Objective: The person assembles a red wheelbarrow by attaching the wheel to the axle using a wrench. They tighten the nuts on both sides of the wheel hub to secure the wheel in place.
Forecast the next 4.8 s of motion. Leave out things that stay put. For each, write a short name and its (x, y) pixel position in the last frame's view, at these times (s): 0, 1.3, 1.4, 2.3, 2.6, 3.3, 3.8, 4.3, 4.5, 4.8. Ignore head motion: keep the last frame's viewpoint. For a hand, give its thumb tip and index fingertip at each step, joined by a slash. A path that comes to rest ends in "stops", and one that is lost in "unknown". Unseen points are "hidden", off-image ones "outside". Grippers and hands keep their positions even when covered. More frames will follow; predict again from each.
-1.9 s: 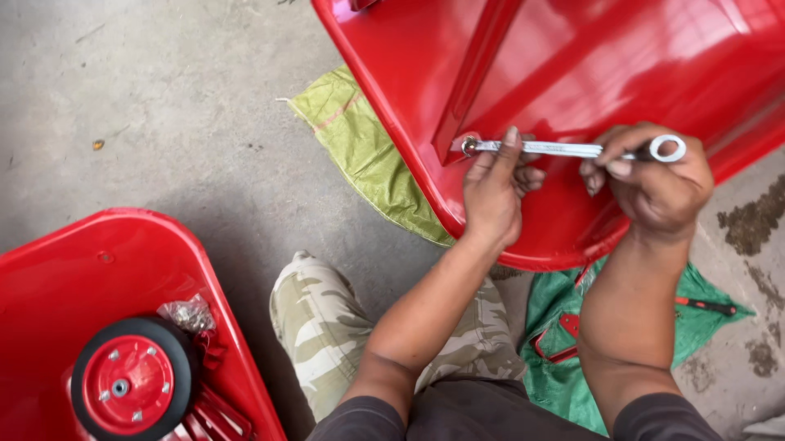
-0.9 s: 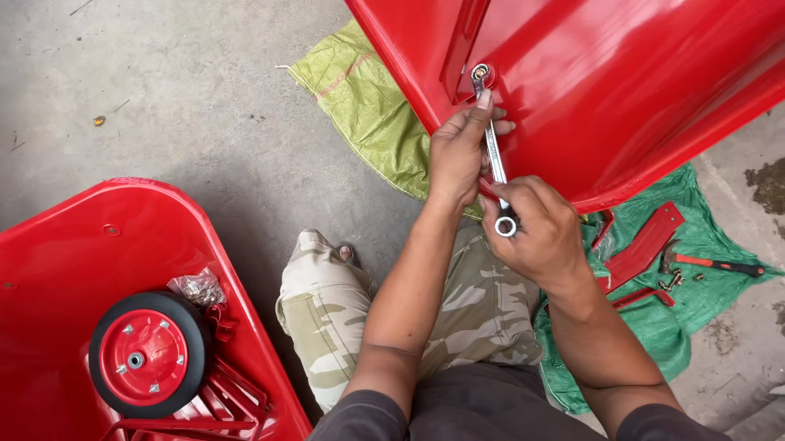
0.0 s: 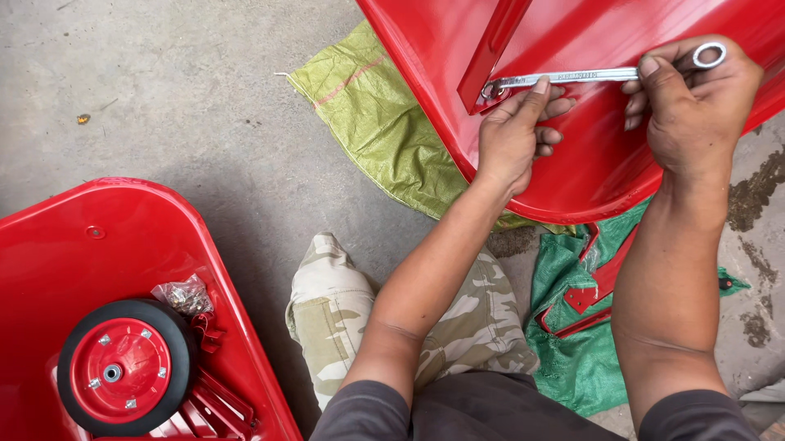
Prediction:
silver double-ended ring wrench: (597, 75) (522, 153) (509, 156) (515, 159) (595, 92) (584, 37) (597, 99) (585, 115) (587, 116) (611, 66)
left hand: (543, 85)/(558, 90) (543, 142)/(510, 108) (534, 137)/(505, 109) (475, 124)/(470, 119) (529, 117)/(516, 90) (523, 100)/(510, 72) (516, 101)/(509, 76) (499, 101)/(495, 73) (494, 94)/(497, 73) (498, 95)/(498, 80)
right hand: (647, 54)/(640, 67) (520, 199)/(529, 194) (490, 204)/(502, 198) (504, 151)/(516, 95) (570, 90)/(550, 81) (565, 52)/(539, 51) (545, 104)/(546, 94) (543, 95)/(534, 83) (537, 92)/(534, 77) (547, 67)/(540, 61)

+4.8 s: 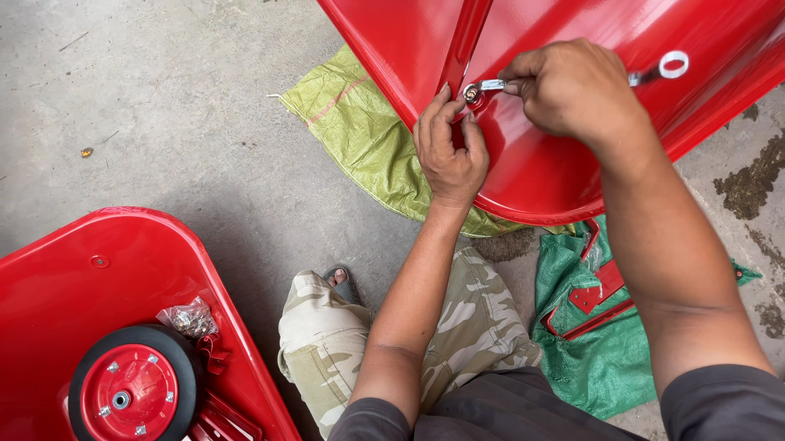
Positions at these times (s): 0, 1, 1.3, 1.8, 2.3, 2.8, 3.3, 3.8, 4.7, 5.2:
silver double-ended ring wrench: (570, 81) (551, 126) (575, 81) (543, 43) (550, 129) (544, 42) (527, 45) (561, 117) (507, 36) (571, 90)
left hand: (464, 116)/(461, 102) (468, 113)/(474, 97) (468, 109)/(472, 91) (474, 111)/(475, 103) (475, 111)/(461, 112) (481, 114)/(475, 104) (477, 114)/(470, 107) (473, 117)/(462, 117) (477, 115)/(466, 110) (473, 117)/(464, 109)
right hand: (509, 85)/(504, 79) (507, 119)/(500, 95) (533, 78)/(512, 80) (524, 60)/(498, 63) (508, 122)/(501, 94) (533, 59)/(501, 69) (536, 60)/(502, 62) (517, 116)/(510, 103) (506, 48)/(482, 58) (521, 101)/(512, 94)

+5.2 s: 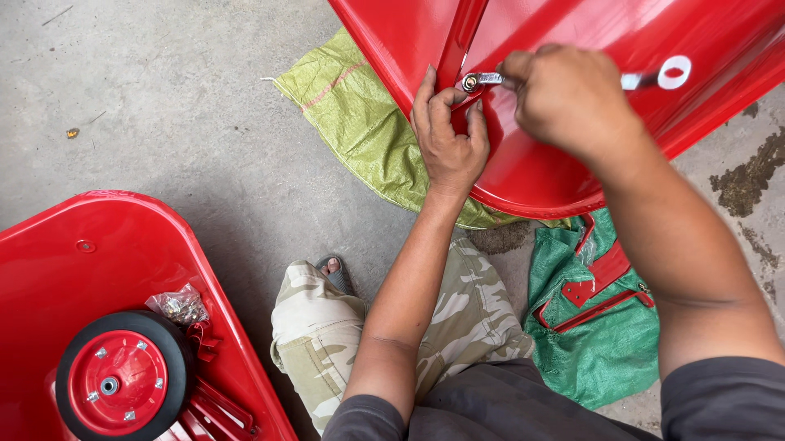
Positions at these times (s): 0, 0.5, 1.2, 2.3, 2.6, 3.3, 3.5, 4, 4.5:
silver double-ended ring wrench: (570, 80) (583, 47) (534, 23) (573, 77) (579, 83) (521, 15) (522, 13) (558, 89) (558, 102)
left hand: (469, 106)/(461, 97) (472, 104)/(461, 98) (486, 104)/(482, 85) (489, 112)/(476, 65) (491, 112)/(469, 64) (498, 118)/(472, 69) (498, 121)/(470, 73) (485, 127)/(462, 70) (485, 125)/(459, 71)
right hand: (519, 90)/(510, 82) (529, 72)/(509, 68) (532, 41)/(501, 54) (515, 101)/(510, 80) (526, 103)/(521, 85) (525, 36)/(495, 52) (534, 35)/(510, 51) (507, 102)/(502, 87) (498, 99)/(514, 94)

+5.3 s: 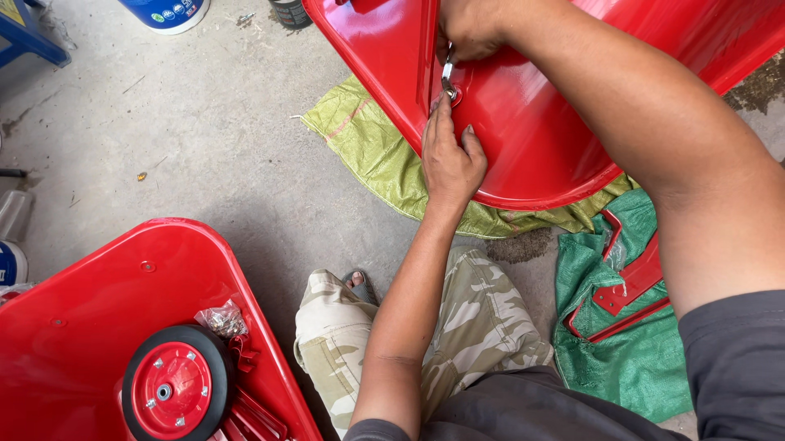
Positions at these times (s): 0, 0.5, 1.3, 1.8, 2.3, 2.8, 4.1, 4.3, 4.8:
silver double-ended ring wrench: (456, 29) (527, 77) (488, 47) (464, 47) (468, 55) (500, 64) (555, 73) (547, 85) (566, 99)
left hand: (466, 133)/(443, 95) (464, 136)/(440, 94) (463, 133)/(434, 97) (462, 136)/(439, 99) (461, 136)/(439, 99) (460, 136)/(438, 99) (465, 138)/(447, 94) (468, 133)/(450, 91) (476, 120)/(454, 77)
right hand: (453, 58)/(459, 58) (489, 94)/(482, 95) (482, 65)/(466, 76) (468, 57)/(447, 70) (478, 63)/(453, 73) (490, 87)/(485, 90) (495, 78)/(489, 67) (488, 88)/(487, 80) (511, 96)/(513, 95)

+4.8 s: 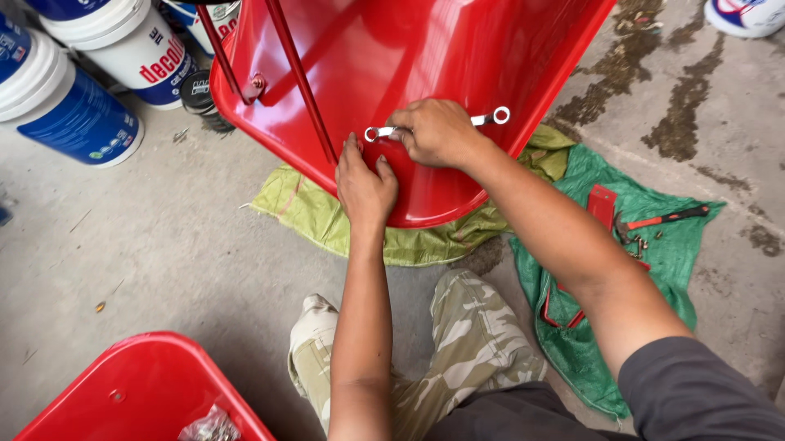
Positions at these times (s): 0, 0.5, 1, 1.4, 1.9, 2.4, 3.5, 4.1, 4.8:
silver double-ended ring wrench: (437, 126) (431, 133) (426, 137) (428, 138) (430, 138) (445, 142) (416, 134) (363, 108) (411, 126)
left hand: (382, 161)/(353, 133) (390, 155)/(366, 124) (375, 162)/(351, 139) (364, 170)/(338, 147) (370, 168)/(345, 146) (389, 159)/(367, 137) (370, 174)/(338, 150) (370, 178)/(344, 153) (375, 174)/(341, 149)
right hand: (395, 136)/(398, 135) (385, 140)/(391, 139) (384, 141)/(378, 135) (386, 143)/(381, 134) (387, 142)/(385, 134) (406, 136)/(400, 128) (375, 145)/(378, 147) (367, 123)/(359, 131) (372, 143)/(371, 139)

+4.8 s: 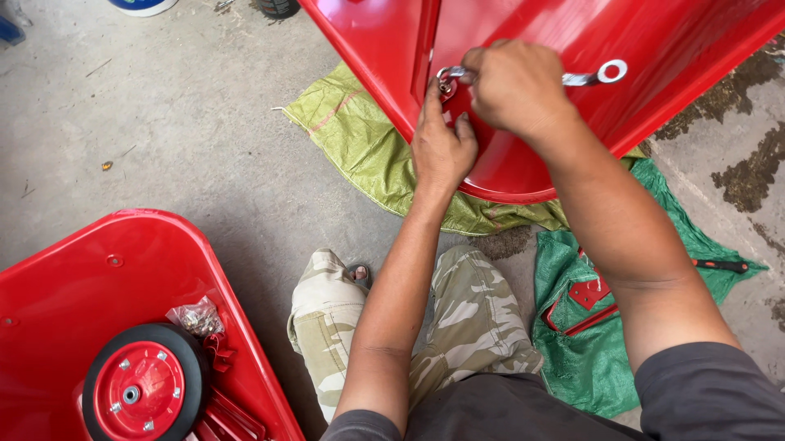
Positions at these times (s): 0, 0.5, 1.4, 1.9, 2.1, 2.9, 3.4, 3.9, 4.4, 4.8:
silver double-ended ring wrench: (530, 77) (473, 27) (520, 102) (526, 94) (537, 73) hidden hidden hidden hidden hidden
left hand: (461, 122)/(433, 78) (461, 122)/(440, 80) (458, 118)/(436, 75) (458, 119)/(436, 75) (470, 77)/(459, 32) unknown
right hand: (476, 83)/(474, 78) (481, 46)/(458, 62) (474, 104)/(477, 91) (471, 81)/(476, 83) (480, 55)/(476, 53) unknown

